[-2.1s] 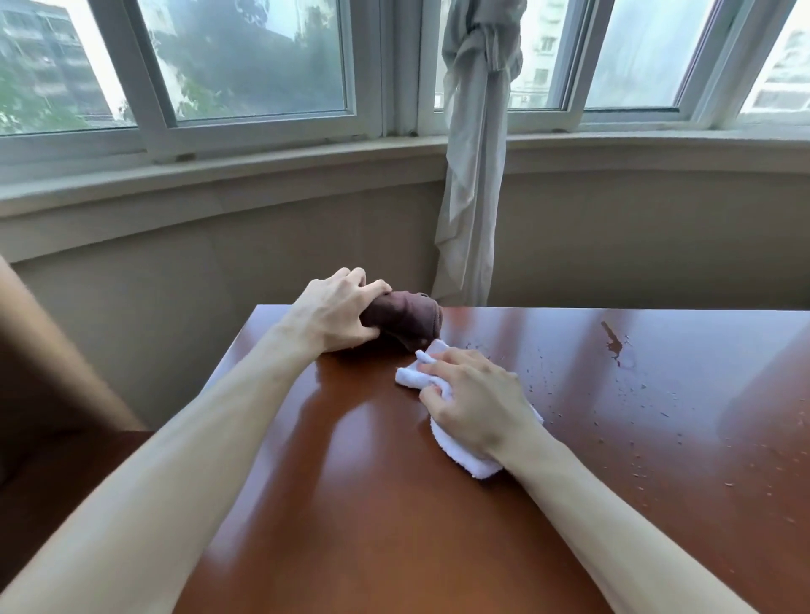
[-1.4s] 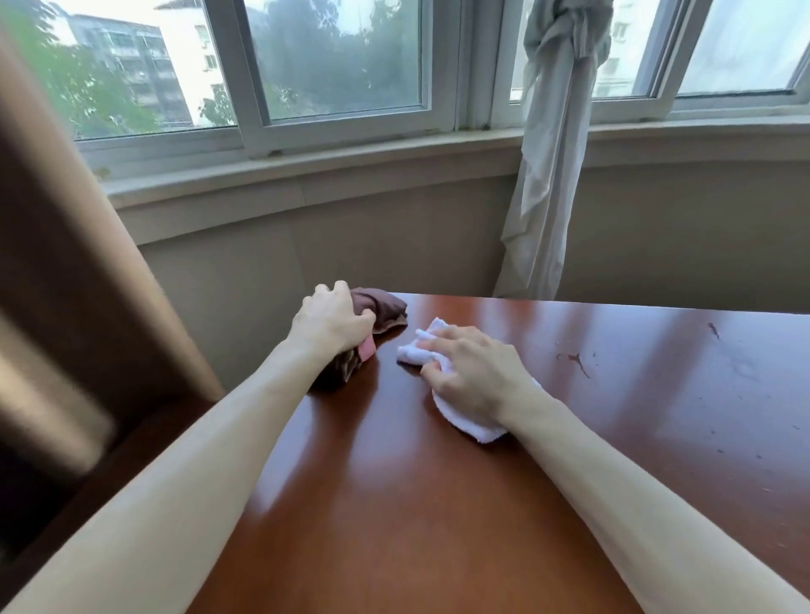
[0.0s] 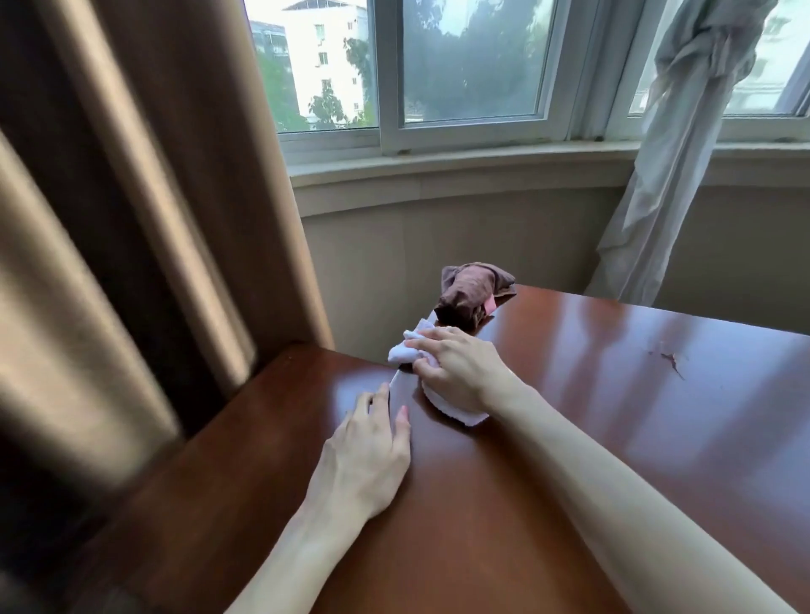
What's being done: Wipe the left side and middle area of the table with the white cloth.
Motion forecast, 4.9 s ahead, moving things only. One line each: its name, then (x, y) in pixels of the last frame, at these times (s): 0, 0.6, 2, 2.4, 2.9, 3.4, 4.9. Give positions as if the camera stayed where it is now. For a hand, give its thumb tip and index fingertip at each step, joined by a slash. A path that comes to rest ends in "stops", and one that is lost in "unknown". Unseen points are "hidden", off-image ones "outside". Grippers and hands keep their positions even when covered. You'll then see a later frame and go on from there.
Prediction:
white cloth: (440, 375) (397, 543) outside (520, 569) (549, 340) (551, 387) (635, 547)
left hand: (403, 403)/(388, 376) (309, 475)/(317, 440) (387, 593)/(390, 505) (428, 530)/(420, 482) (498, 404)/(482, 363) stops
right hand: (421, 357)/(406, 340) (348, 533)/(334, 470) outside/(428, 536) (490, 532)/(455, 490) (532, 321)/(513, 320) (526, 370)/(513, 347) (599, 525)/(570, 473)

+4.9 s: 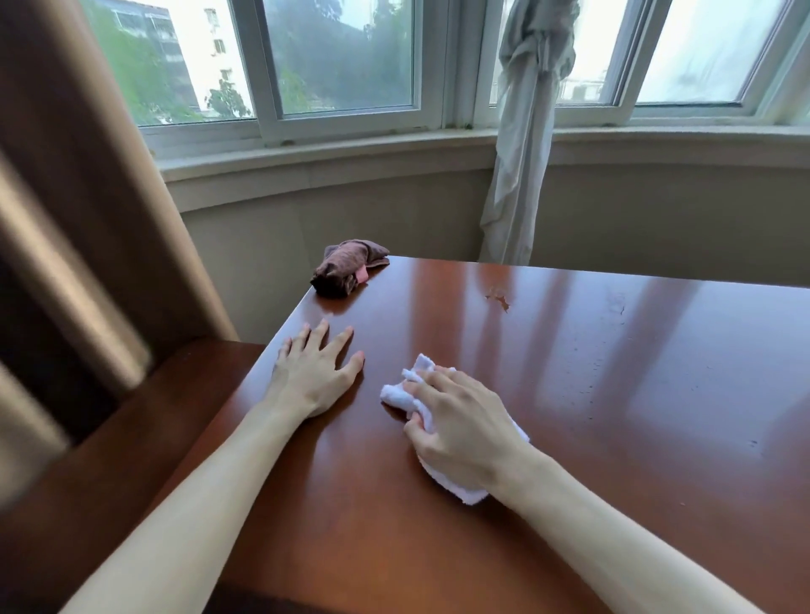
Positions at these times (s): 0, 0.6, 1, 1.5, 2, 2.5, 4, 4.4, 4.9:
white cloth: (448, 432) (464, 278) (471, 391) (482, 311) (444, 331) (476, 334) (357, 378) (335, 337) (245, 572)
left hand: (360, 355)/(348, 326) (357, 347)/(349, 318) (357, 352)/(349, 324) (357, 349)/(347, 321) (356, 350)/(348, 323) (356, 349)/(349, 322) (297, 339)/(286, 317) (288, 355)/(268, 327) (193, 470)/(192, 424)
right hand: (416, 418)/(409, 392) (454, 267)/(440, 265) (453, 372)/(446, 347) (475, 289)/(468, 290) (432, 316)/(410, 305) (458, 315)/(443, 301) (334, 364)/(303, 352) (319, 319)/(301, 311) (182, 578)/(145, 547)

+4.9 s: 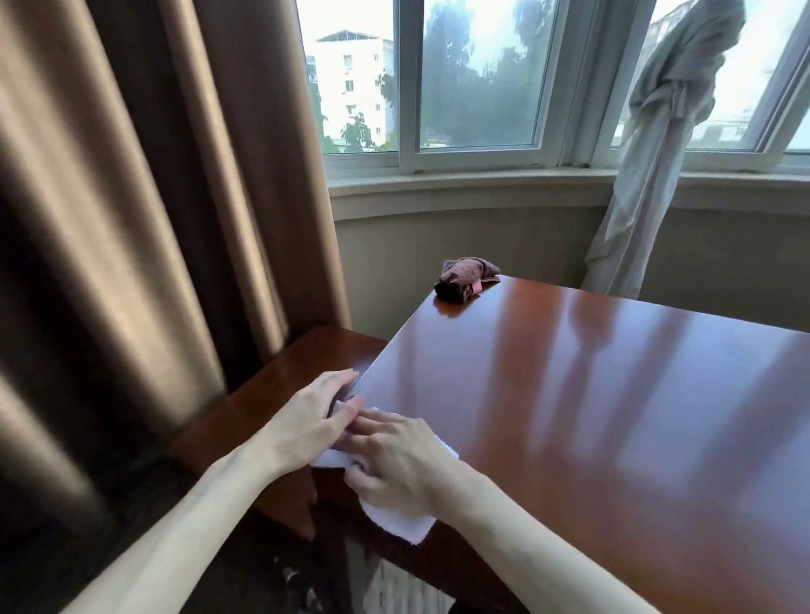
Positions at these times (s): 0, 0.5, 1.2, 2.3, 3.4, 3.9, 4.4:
white cloth: (390, 479) (475, 457) (487, 343) (657, 506) (638, 331) (605, 430) (604, 314)
left hand: (360, 399)/(357, 369) (377, 435)/(379, 399) (437, 377)/(433, 347) (492, 466)/(480, 434) (550, 359)/(541, 331) (541, 361)/(538, 337) (550, 358)/(541, 329)
right hand: (354, 466)/(326, 443) (452, 429)/(417, 414) (474, 326)/(468, 321) (627, 467)/(615, 437) (627, 312)/(606, 310) (579, 402)/(558, 378) (594, 296)/(576, 295)

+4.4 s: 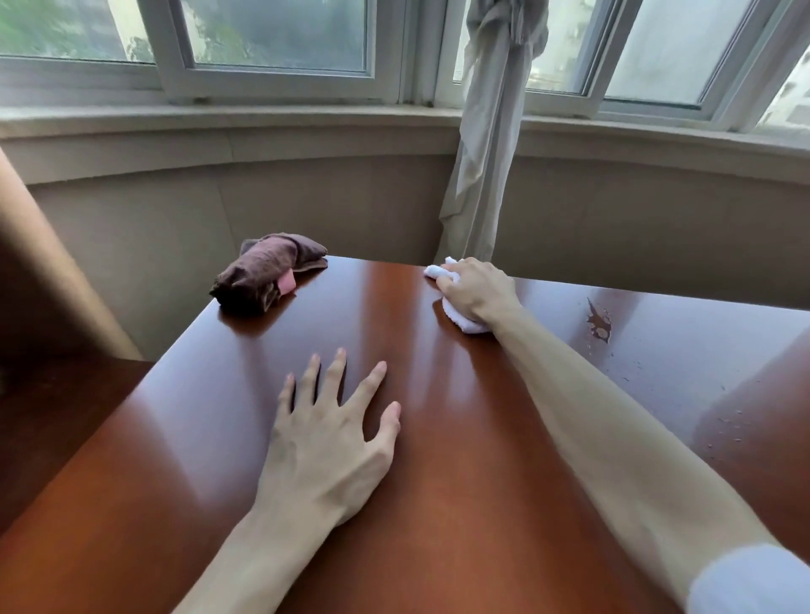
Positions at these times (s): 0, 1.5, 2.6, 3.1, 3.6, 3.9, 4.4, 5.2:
white cloth: (462, 300) (485, 467) (429, 352) (341, 457) (397, 296) (389, 453) (494, 342) (475, 450)
left hand: (392, 403)/(378, 351) (385, 399)/(376, 359) (323, 415)/(317, 367) (243, 429)/(248, 383) (241, 428)/(245, 370) (256, 422)/(249, 380) (371, 401)/(356, 355) (372, 403)/(355, 357)
right hand: (448, 278)/(428, 277) (450, 442)/(420, 399) (403, 335)/(375, 328) (295, 438)/(261, 415) (372, 279)/(351, 276) (354, 443)/(316, 415) (474, 320)/(444, 316) (451, 421)/(412, 397)

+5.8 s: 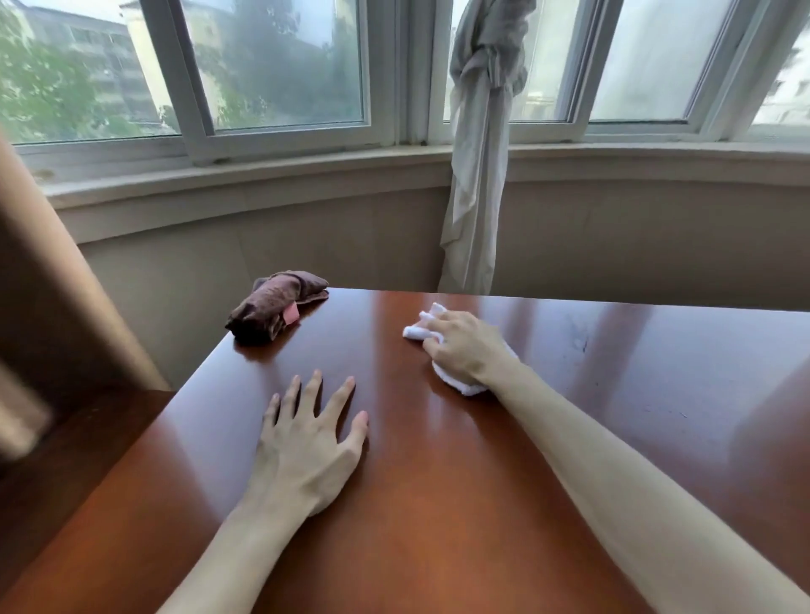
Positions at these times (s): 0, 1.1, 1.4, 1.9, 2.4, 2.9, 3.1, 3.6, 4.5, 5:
white cloth: (456, 352) (508, 366) (535, 545) (509, 319) (520, 472) (509, 353) (501, 317) (533, 538) (459, 386) (462, 488)
left hand: (361, 412)/(351, 370) (400, 420)/(396, 377) (398, 423)/(392, 380) (399, 417)/(397, 371) (399, 421)/(394, 381) (399, 418)/(393, 371) (402, 415)/(397, 372) (400, 420)/(391, 380) (392, 414)/(386, 384) outside/(295, 560)
right hand: (434, 336)/(411, 328) (488, 351)/(462, 342) (495, 530)/(453, 472) (490, 303)/(469, 296) (484, 448)/(459, 418) (494, 330)/(466, 323) (496, 300)/(482, 300) (496, 510)/(473, 454) (435, 370)/(411, 358) (421, 468)/(389, 443)

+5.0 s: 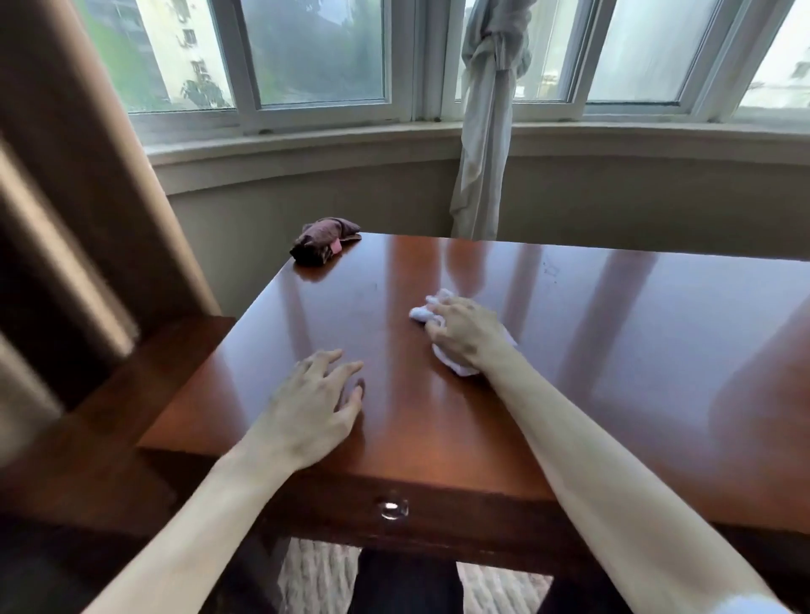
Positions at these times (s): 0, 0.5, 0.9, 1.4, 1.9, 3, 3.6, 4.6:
white cloth: (458, 335) (459, 386) (524, 410) (451, 474) (423, 464) (400, 304) (371, 337) (380, 279)
left hand: (357, 389)/(358, 362) (345, 412)/(346, 380) (371, 487)/(380, 412) (364, 489)/(374, 411) (359, 488)/(372, 411) (326, 326)/(321, 302) (317, 325)/(319, 304) (318, 324)/(318, 304)
right hand: (433, 319)/(411, 313) (429, 363)/(418, 354) (493, 375)/(480, 364) (400, 427)/(412, 434) (366, 440)/(383, 437) (374, 289)/(367, 277) (343, 314)/(334, 313) (362, 269)/(360, 272)

